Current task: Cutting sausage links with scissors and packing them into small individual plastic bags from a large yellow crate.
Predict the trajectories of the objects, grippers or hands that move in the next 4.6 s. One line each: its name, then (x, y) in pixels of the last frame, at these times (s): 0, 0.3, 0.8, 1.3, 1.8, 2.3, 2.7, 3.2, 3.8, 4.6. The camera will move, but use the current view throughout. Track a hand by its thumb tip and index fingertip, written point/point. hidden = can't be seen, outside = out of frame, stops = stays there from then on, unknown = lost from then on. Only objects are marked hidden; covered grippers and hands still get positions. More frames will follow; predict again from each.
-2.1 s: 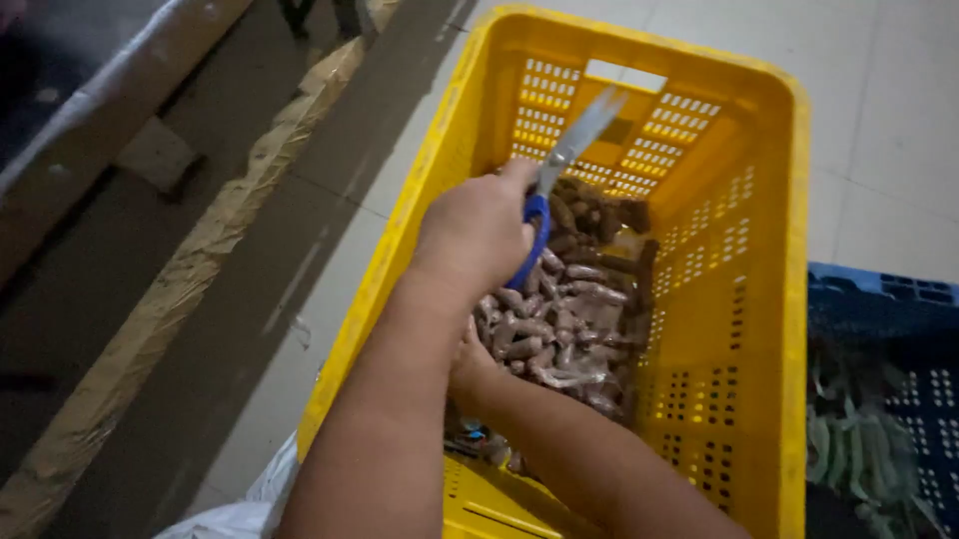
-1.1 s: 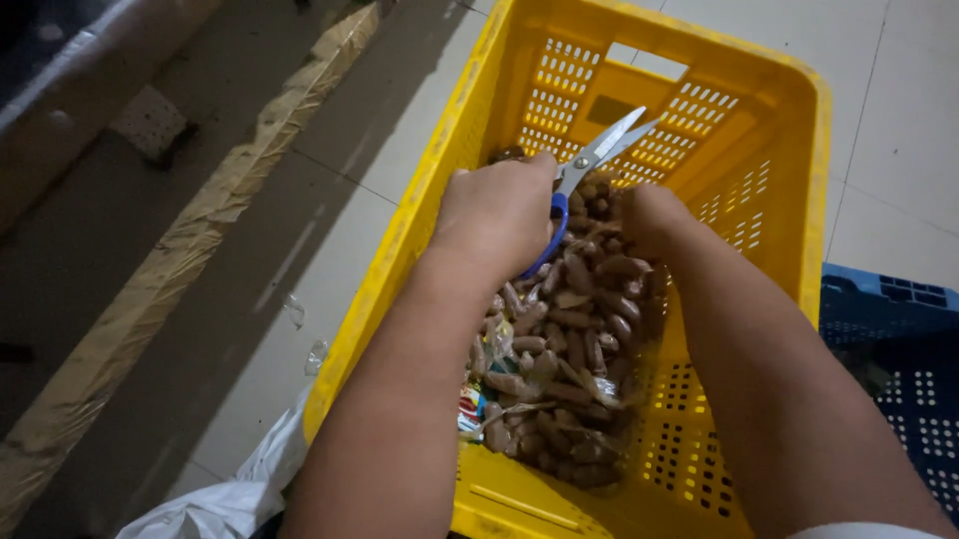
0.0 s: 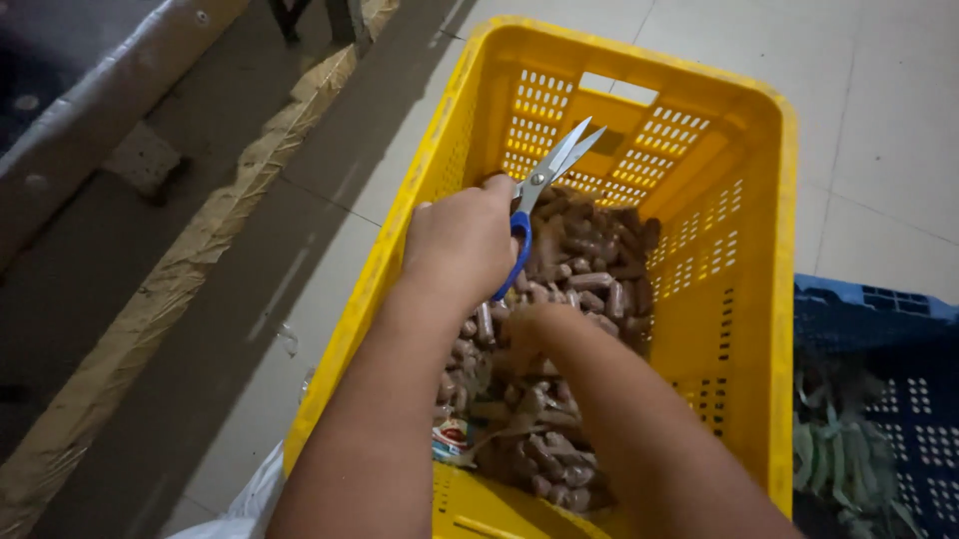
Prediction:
blue-handled scissors: (530, 198) (539, 197) (539, 205) (522, 217) (527, 231) (499, 260) (484, 298) (477, 358) (468, 356) (457, 352)
stack of green printed plastic bags: (451, 434) (451, 434) (451, 434) (451, 434) (488, 388) (514, 357) (556, 374) (535, 418) (529, 410) (511, 414)
clear plastic wrapper: hidden hidden hidden hidden hidden hidden hidden hidden (534, 340) (496, 297)
left hand: (505, 235)/(498, 209) (507, 228)/(508, 206) (504, 234)/(509, 216) (501, 241)/(495, 222) (512, 254)/(498, 236) (481, 261)/(480, 265) (469, 288)/(467, 292) (487, 328)/(495, 312) (518, 356)/(508, 340) (467, 259)/(472, 264)
right hand: (522, 376)/(510, 348) (592, 349)/(597, 330) (560, 316)/(598, 296) (439, 375)/(414, 362) (440, 445)/(443, 415) (520, 326)/(523, 318) (576, 348)/(577, 330) (534, 384)/(555, 334) (543, 330)/(542, 320) (548, 339)/(549, 329)

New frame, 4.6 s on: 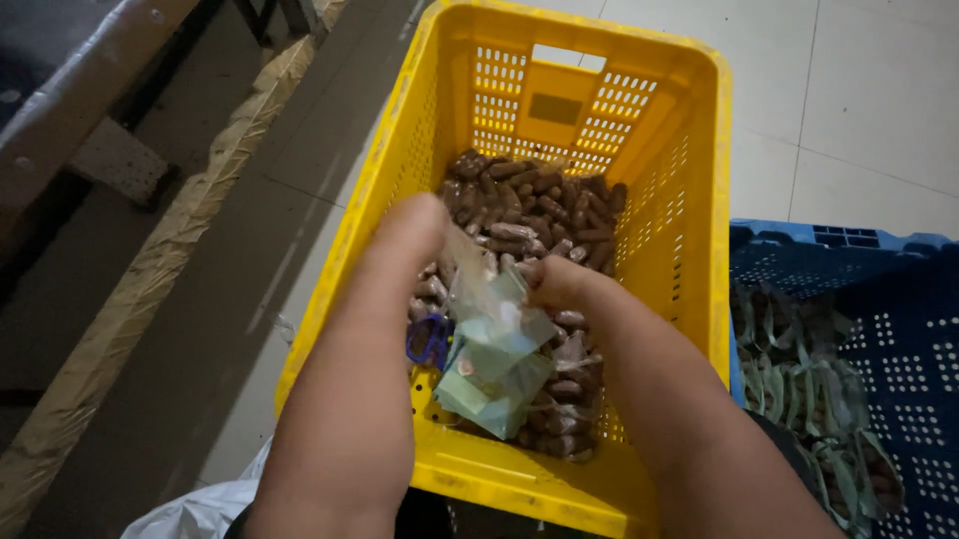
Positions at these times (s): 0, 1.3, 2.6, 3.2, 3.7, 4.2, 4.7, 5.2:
green printed plastic bag: (503, 322) (610, 194) (577, 183) (590, 230) (592, 225) (620, 207) (606, 226) (603, 229)
clear plastic wrapper: (466, 266) outside hidden hidden hidden hidden hidden hidden
left hand: (435, 231)/(441, 238) outside/(18, 524) (604, 212)/(604, 189) (593, 202)/(585, 215) (581, 212)/(573, 213) (609, 166)/(602, 157) (514, 232)/(510, 223) (578, 191)/(570, 159)
right hand: (526, 307)/(527, 298) (634, 206)/(637, 175) (607, 183)/(608, 203) (574, 229)/(585, 241) (612, 202)/(606, 218) (652, 189)/(644, 144) (627, 201)/(607, 167) (622, 196)/(605, 171)

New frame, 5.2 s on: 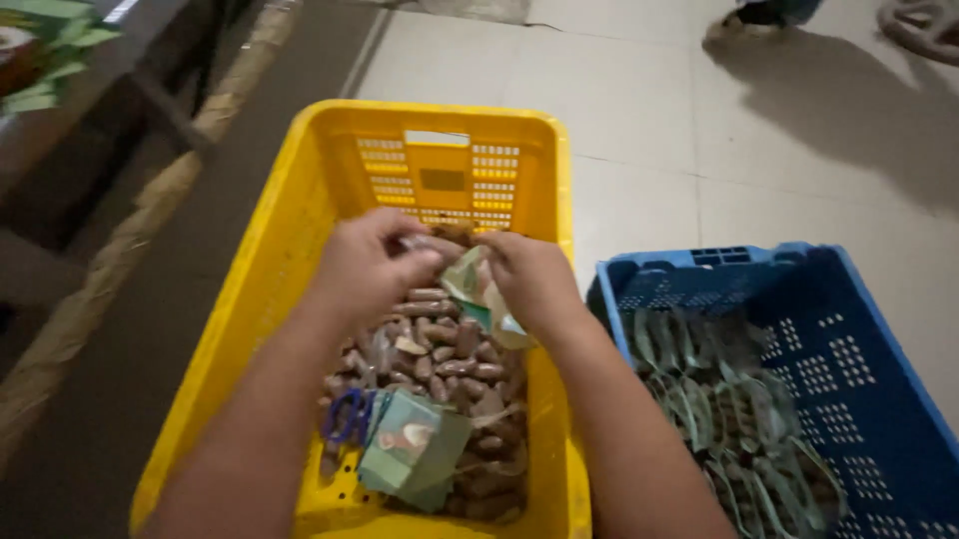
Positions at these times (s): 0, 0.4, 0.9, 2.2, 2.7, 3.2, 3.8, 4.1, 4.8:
green printed plastic bag: (482, 292) (486, 297) (465, 278) (477, 269) (481, 272) (502, 243) (486, 220) (475, 224) (474, 232)
small brown sausage link: (432, 246) hidden hidden hidden hidden (519, 265) (485, 264) (469, 271) (469, 280)
small brown sausage link: hidden hidden hidden hidden hidden hidden hidden (353, 217) (440, 238)
left hand: (436, 265)/(426, 237) (474, 308)/(470, 304) (436, 290)/(436, 290) (456, 285)/(446, 299) (443, 281)/(416, 276) (476, 289)/(479, 289) (442, 281)/(444, 252) (370, 232)/(355, 203) (441, 245)/(434, 244)
right hand: (493, 259)/(475, 239) (479, 253)/(468, 245) (518, 232)/(506, 190) (483, 250)/(482, 234) (481, 244)/(484, 236) (517, 212)/(515, 216) (507, 215)/(499, 208) (525, 201)/(485, 202) (520, 210)/(479, 209)

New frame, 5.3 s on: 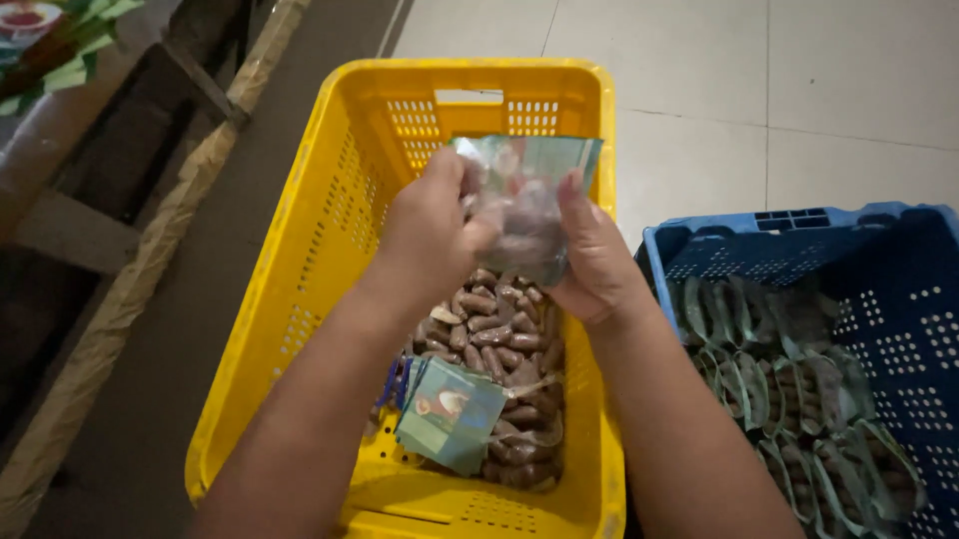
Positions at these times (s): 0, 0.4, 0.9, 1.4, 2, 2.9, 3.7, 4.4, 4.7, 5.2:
green printed plastic bag: (524, 205) (541, 198) (546, 184) (531, 183) (518, 214) (551, 180) (525, 199) (551, 206) (561, 198) (542, 200)
small brown sausage link: (520, 252) (528, 240) (535, 228) (528, 227) (503, 261) (538, 233) (525, 240) (539, 263) (553, 249) (537, 246)
small brown sausage link: (517, 222) (530, 214) (545, 205) (538, 204) (546, 206) (557, 209) (534, 216) (540, 220) stops
small brown sausage link: hidden hidden hidden hidden (476, 198) (572, 183) (541, 190) (548, 196) (551, 198) (555, 202)
small brown sausage link: hidden hidden hidden hidden hidden hidden (411, 163) (526, 195) (563, 184) (561, 179)
left hand: (505, 221)/(477, 193) (514, 214)/(497, 216) (476, 205)/(476, 208) (467, 310)/(459, 305) (487, 219)/(479, 214) (495, 252)/(493, 255) (417, 160)/(413, 141) (539, 200)/(530, 201) (504, 158)/(470, 123) (447, 286)/(440, 273)
right hand: (557, 165)/(507, 173) (536, 169)/(523, 176) (602, 167)/(545, 156) (594, 164)/(538, 159) (535, 188)/(516, 181) (617, 159)/(555, 152) (607, 149)/(530, 147) (563, 171)/(536, 175) (577, 166)/(556, 168) (597, 163)/(562, 164)

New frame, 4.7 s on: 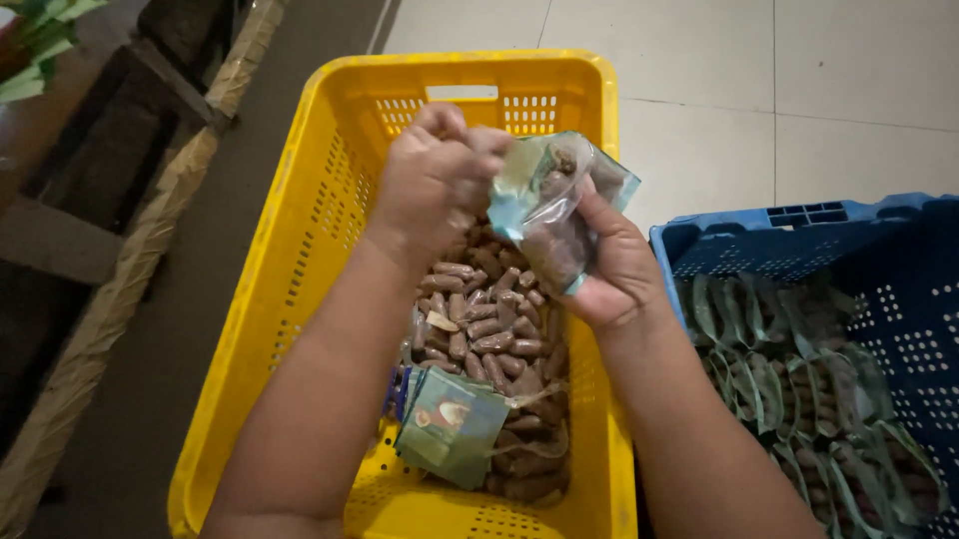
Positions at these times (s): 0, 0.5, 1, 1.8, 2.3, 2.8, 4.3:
green printed plastic bag: (559, 207) (539, 210) (534, 218) (529, 237) (516, 236) (473, 276) (424, 170)
small brown sausage link: (551, 262) (534, 259) (527, 265) (534, 288) (511, 280) (477, 318) hidden
small brown sausage link: (540, 234) (544, 235) (541, 243) (529, 249) (521, 254) (483, 290) hidden
small brown sausage link: (548, 208) (553, 211) (552, 218) (538, 225) (528, 230) (487, 264) hidden
small brown sausage link: (560, 192) (559, 186) (560, 194) (544, 201) (533, 207) (488, 239) hidden
small brown sausage link: hidden hidden (419, 174) (513, 206) (539, 185) (491, 215) hidden
scrap of clear sausage casing: hidden hidden hidden (488, 206) (63, 481) outside hidden
left hand: (496, 166)/(457, 130) (443, 294)/(435, 280) (426, 197)/(423, 158) (483, 207)/(462, 210) (49, 501)/(37, 502) outside (424, 182)/(418, 187)
right hand: (575, 173)/(553, 174) (597, 169)/(559, 169) (583, 166)/(549, 183) (538, 185)/(514, 198) (550, 193)/(519, 190) (504, 230)/(486, 222) (608, 166)/(597, 163)

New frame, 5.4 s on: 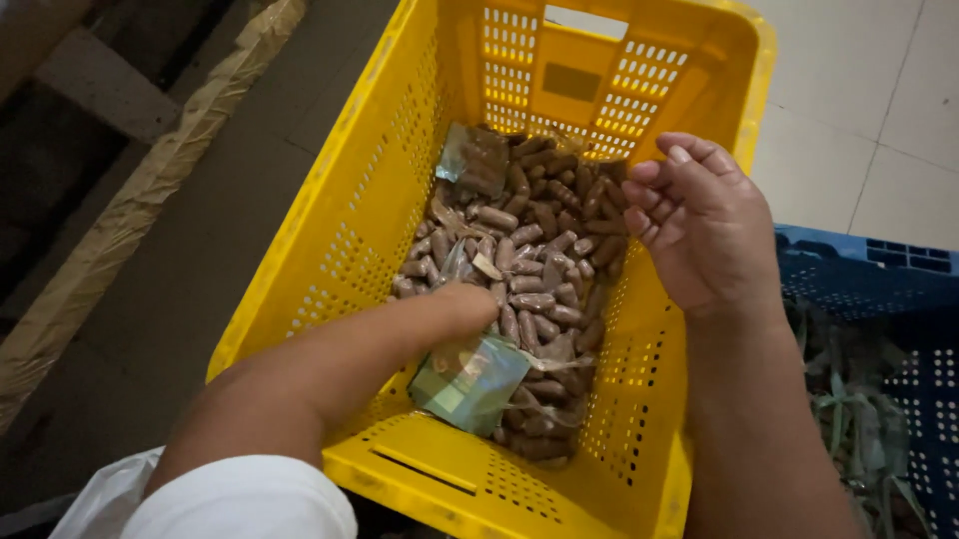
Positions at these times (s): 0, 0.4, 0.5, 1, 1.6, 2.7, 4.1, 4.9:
green printed plastic bag: (472, 371) (480, 318) (487, 283) (582, 153) (637, 235) (613, 235) (606, 244) (582, 244)
left hand: (464, 337)/(466, 332) (466, 286)/(469, 293) (475, 245)/(477, 248) (574, 247)/(562, 237) (594, 299)/(580, 294) (516, 223)/(525, 210) (578, 243)/(562, 218) (589, 225)/(566, 199)
right hand: (668, 155)/(669, 143) (599, 201)/(587, 198) (576, 217)/(566, 222) (599, 185)/(586, 195) (751, 119)/(618, 138) (601, 203)/(597, 185) (611, 186)/(630, 210) (608, 202)/(618, 146)

